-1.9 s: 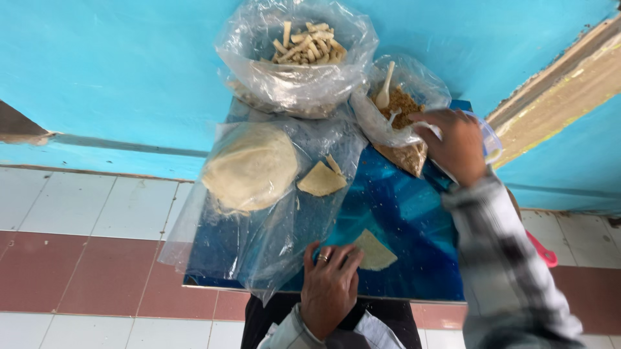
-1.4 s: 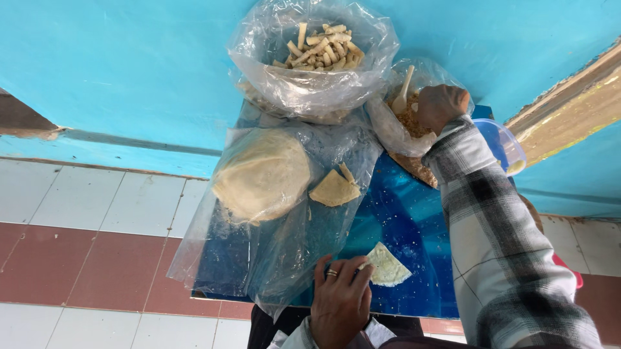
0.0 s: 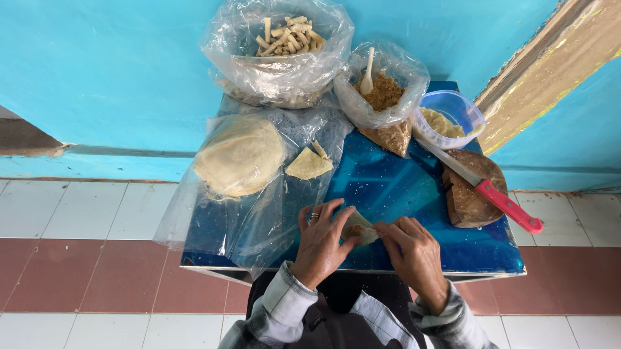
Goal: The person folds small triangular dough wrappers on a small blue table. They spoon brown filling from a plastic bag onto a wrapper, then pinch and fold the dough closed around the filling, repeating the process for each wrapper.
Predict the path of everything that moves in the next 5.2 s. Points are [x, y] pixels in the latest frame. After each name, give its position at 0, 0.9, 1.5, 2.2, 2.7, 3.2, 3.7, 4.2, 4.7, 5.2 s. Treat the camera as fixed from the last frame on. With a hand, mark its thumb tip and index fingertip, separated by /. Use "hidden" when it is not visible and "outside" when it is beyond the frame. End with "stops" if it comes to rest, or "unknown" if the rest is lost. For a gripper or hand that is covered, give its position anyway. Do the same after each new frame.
left hand: [357, 243]/[353, 208] [352, 239]/[348, 216] [340, 242]/[335, 233] [345, 238]/[341, 238] [352, 246]/[348, 233] [348, 247]/[354, 239] [348, 231]/[347, 228] [349, 242]/[348, 229] [346, 225]/[347, 223] [345, 229]/[349, 224]
right hand: [382, 234]/[377, 225] [388, 244]/[377, 229] [383, 241]/[375, 230] [380, 227]/[386, 223] [371, 242]/[380, 228] [365, 253]/[364, 231] [358, 232]/[360, 224] stops

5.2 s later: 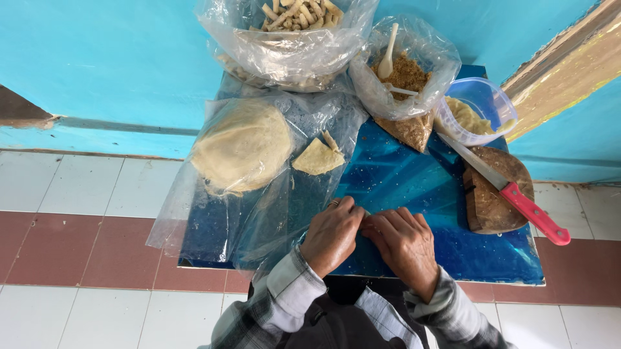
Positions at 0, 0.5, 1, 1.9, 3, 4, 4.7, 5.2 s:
triangular dough wrapper: [364, 218] [366, 216] [367, 211] [356, 87] hidden hidden hidden hidden
small dough roll: [330, 141] [330, 141] [330, 141] [330, 141] [349, 198] [347, 209] [332, 194] [334, 111]
left hand: [352, 226]/[356, 221] [351, 223]/[361, 216] [356, 221]/[358, 208] [359, 203]/[351, 185] [333, 199]/[329, 186] [343, 207]/[342, 192] [323, 194]/[324, 174] [343, 204]/[347, 199]
right hand: [367, 232]/[369, 225] [370, 230]/[371, 217] [363, 228]/[369, 191] [361, 92]/[354, 75] [346, 193]/[341, 188] [354, 207]/[346, 192] [339, 197]/[338, 172] [316, 84]/[314, 70]

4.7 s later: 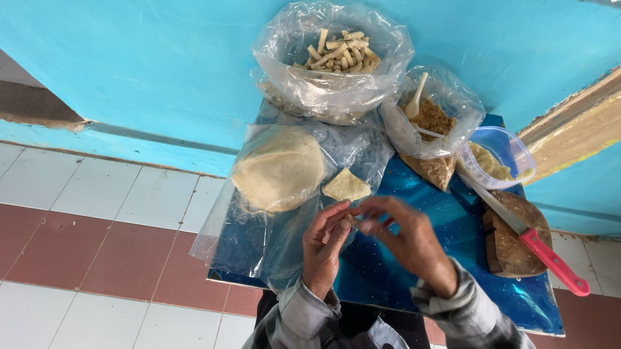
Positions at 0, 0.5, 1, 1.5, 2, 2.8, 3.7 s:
small dough roll: [353, 222] [363, 144] [374, 63] stops
triangular dough wrapper: hidden hidden hidden hidden [376, 158] [388, 253] [386, 253]
left hand: [346, 222]/[348, 203] [364, 234]/[367, 228] [344, 220]/[349, 213] [333, 216]/[335, 200] [344, 221]/[340, 197] [367, 274]/[375, 262] [365, 268]/[372, 261]
right hand: [363, 226]/[364, 203] [352, 119]/[352, 107] [348, 198]/[347, 188] [338, 184]/[340, 182] [386, 147]/[383, 148] [470, 185]/[480, 175] [469, 181]/[475, 170]

